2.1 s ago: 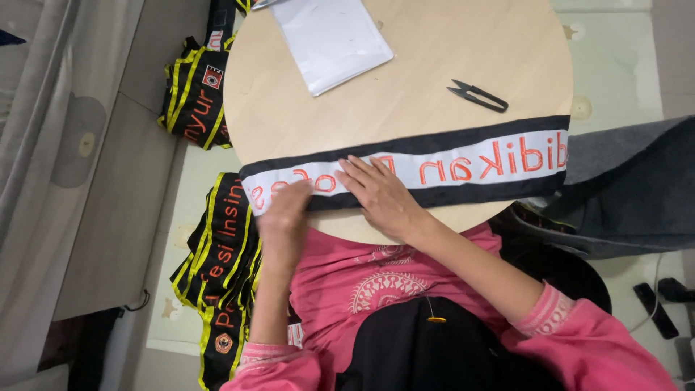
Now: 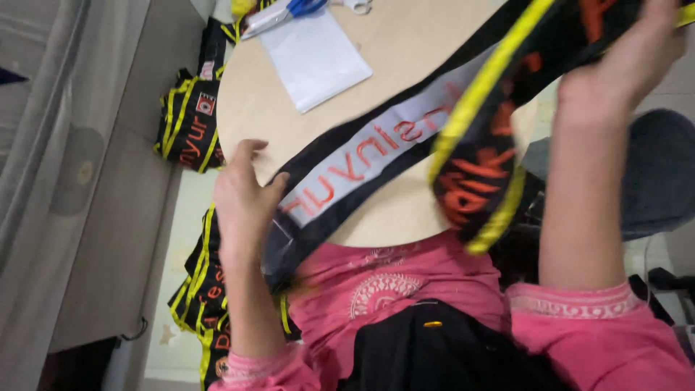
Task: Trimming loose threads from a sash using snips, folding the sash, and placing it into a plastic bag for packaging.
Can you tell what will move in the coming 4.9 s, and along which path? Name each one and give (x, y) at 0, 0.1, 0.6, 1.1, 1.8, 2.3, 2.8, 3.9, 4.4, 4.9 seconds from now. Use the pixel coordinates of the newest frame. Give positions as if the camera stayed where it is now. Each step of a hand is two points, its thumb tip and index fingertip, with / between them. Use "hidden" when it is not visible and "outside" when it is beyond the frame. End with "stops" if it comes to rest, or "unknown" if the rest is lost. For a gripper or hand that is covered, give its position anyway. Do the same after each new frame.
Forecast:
black sash with yellow trim and orange lettering: (494, 114) (483, 108) (480, 126) (502, 178) (410, 168) (400, 181) (394, 181) (398, 170) (408, 151) (424, 141)
black thread snips: (452, 106) (452, 106) (452, 106) (452, 106) (452, 106) (447, 107) (405, 148) (404, 150) (398, 140) (400, 126)
left hand: (303, 178)/(287, 149) (318, 173)/(298, 139) (422, 167)/(411, 163) (364, 273)/(354, 263) (304, 171)/(295, 174) (291, 192)/(281, 180) (271, 184)/(268, 186) (276, 203)/(268, 202) (269, 196)/(265, 201) (368, 175)/(352, 169)

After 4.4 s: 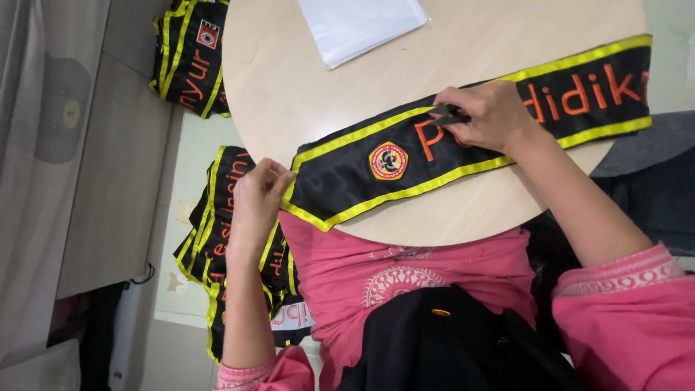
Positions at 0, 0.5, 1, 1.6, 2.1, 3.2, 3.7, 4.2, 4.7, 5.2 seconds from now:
black sash with yellow trim and orange lettering: (467, 135) (491, 125) (523, 120) (536, 119) (537, 115) (539, 127) stops
black thread snips: (451, 114) (459, 98) (493, 195) (494, 208) (498, 208) (502, 213) stops
left hand: (290, 174)/(285, 179) (411, 159)/(391, 148) (447, 173)/(430, 159) (461, 180)/(444, 167) (460, 182)/(443, 171) (475, 183)/(453, 165) (471, 183)/(451, 159) (474, 184)/(454, 160) stops
right hand: (436, 116)/(443, 108) (433, 107)/(445, 77) (471, 201)/(482, 180) (476, 203)/(484, 192) (481, 203)/(493, 192) (485, 205)/(499, 194) (486, 207)/(501, 196) (486, 208)/(499, 201) (488, 212)/(500, 205) (490, 207)/(501, 201)

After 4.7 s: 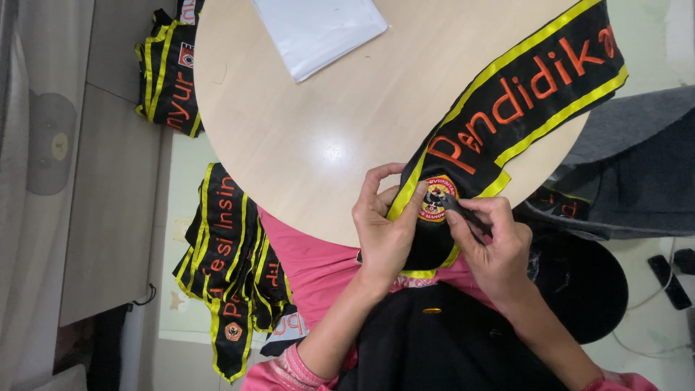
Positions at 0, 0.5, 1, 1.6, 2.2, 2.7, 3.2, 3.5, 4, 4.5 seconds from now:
black sash with yellow trim and orange lettering: (489, 125) (489, 126) (489, 127) (489, 132) (491, 142) stops
black thread snips: (468, 215) (467, 213) (466, 215) (455, 216) (454, 215) (453, 222) (453, 223) (460, 216) (452, 223) (446, 227)
left hand: (431, 187)/(411, 164) (432, 188)/(411, 165) (429, 189)/(409, 162) (423, 195)/(408, 163) (429, 197)/(414, 162) (423, 201)/(411, 164) stops
right hand: (449, 211)/(460, 203) (449, 206)/(460, 199) (448, 214)/(464, 204) (439, 215)/(454, 202) (441, 215)/(453, 203) (438, 224)/(448, 209) (438, 224)/(448, 208) (441, 220)/(448, 206) (440, 231)/(446, 213) (433, 234)/(439, 217)

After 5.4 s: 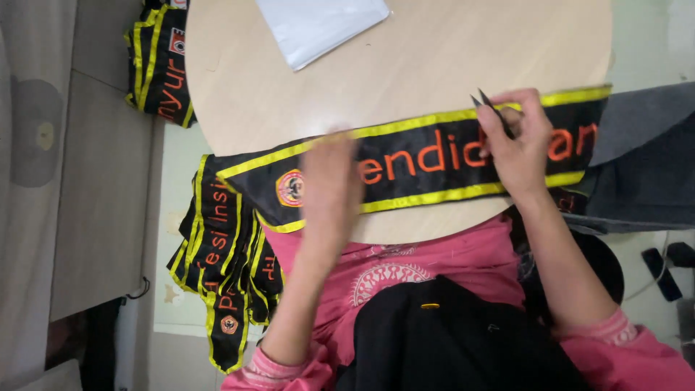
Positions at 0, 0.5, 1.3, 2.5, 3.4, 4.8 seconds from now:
black sash with yellow trim and orange lettering: (424, 159) (442, 128) (413, 176) (410, 178) (407, 178) (425, 170)
black thread snips: (495, 114) (539, 37) (451, 151) (452, 164) (455, 170) (452, 180)
left hand: (349, 167)/(344, 132) (341, 173)/(327, 136) (421, 156)/(417, 140) (421, 159)/(425, 127) (421, 157)/(426, 120) (419, 159)/(420, 117)
right hand: (482, 109)/(492, 101) (531, 32)/(539, 35) (440, 161)/(442, 142) (444, 169)/(443, 157) (446, 181)/(445, 168) (434, 183)/(444, 172)

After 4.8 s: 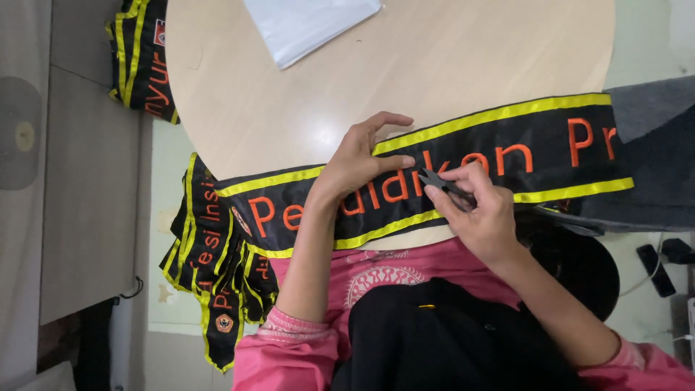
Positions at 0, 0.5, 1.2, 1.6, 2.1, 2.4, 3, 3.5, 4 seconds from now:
black sash with yellow trim and orange lettering: (418, 176) (413, 177) (434, 153) (445, 161) (450, 171) (444, 157) (427, 154) stops
black thread snips: (446, 187) (442, 187) (458, 182) (509, 133) (488, 109) (548, 61) (600, 13) (594, 18) (592, 20)
left hand: (412, 164)/(413, 120) (411, 164)/(411, 121) (383, 162)/(387, 131) (397, 159)/(402, 136) (455, 152)/(469, 117) (356, 171)/(342, 139) (237, 217)/(229, 212) (248, 208)/(237, 208) (241, 199)/(227, 198)
right hand: (428, 189)/(438, 178) (422, 188)/(433, 179) (445, 184)/(455, 167) (505, 125)/(519, 111) (482, 103)/(498, 94) (528, 58)/(547, 54) (580, 11)/(590, 4) (573, 16)/(588, 11) (566, 20)/(584, 13)

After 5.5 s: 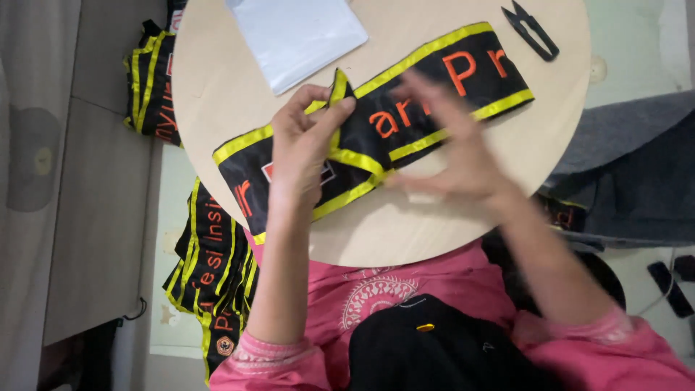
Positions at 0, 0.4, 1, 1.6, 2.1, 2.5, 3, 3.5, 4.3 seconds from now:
black sash with yellow trim and orange lettering: (375, 130) (375, 126) (386, 119) (390, 119) (394, 134) (396, 134) (401, 147) (396, 146) (391, 148)
black thread snips: (531, 32) (531, 32) (531, 32) (531, 32) (531, 32) (524, 28) (552, 32) (439, 169) (426, 169)
left hand: (350, 101)/(334, 104) (394, 123)/(358, 83) (281, 187)/(300, 154) (297, 188)/(316, 147) (344, 142)/(337, 141) (377, 149)/(388, 129) (389, 150)/(372, 138) (398, 152)/(382, 133) (393, 153)/(379, 132)
right hand: (391, 165)/(414, 67) (412, 123)/(396, 77) (465, 79)/(486, 79) (491, 68)/(503, 76) (477, 83)/(498, 71) (527, 25)/(536, 15) (551, 45)/(554, 32) (420, 178)/(423, 142) (407, 172)/(408, 146)

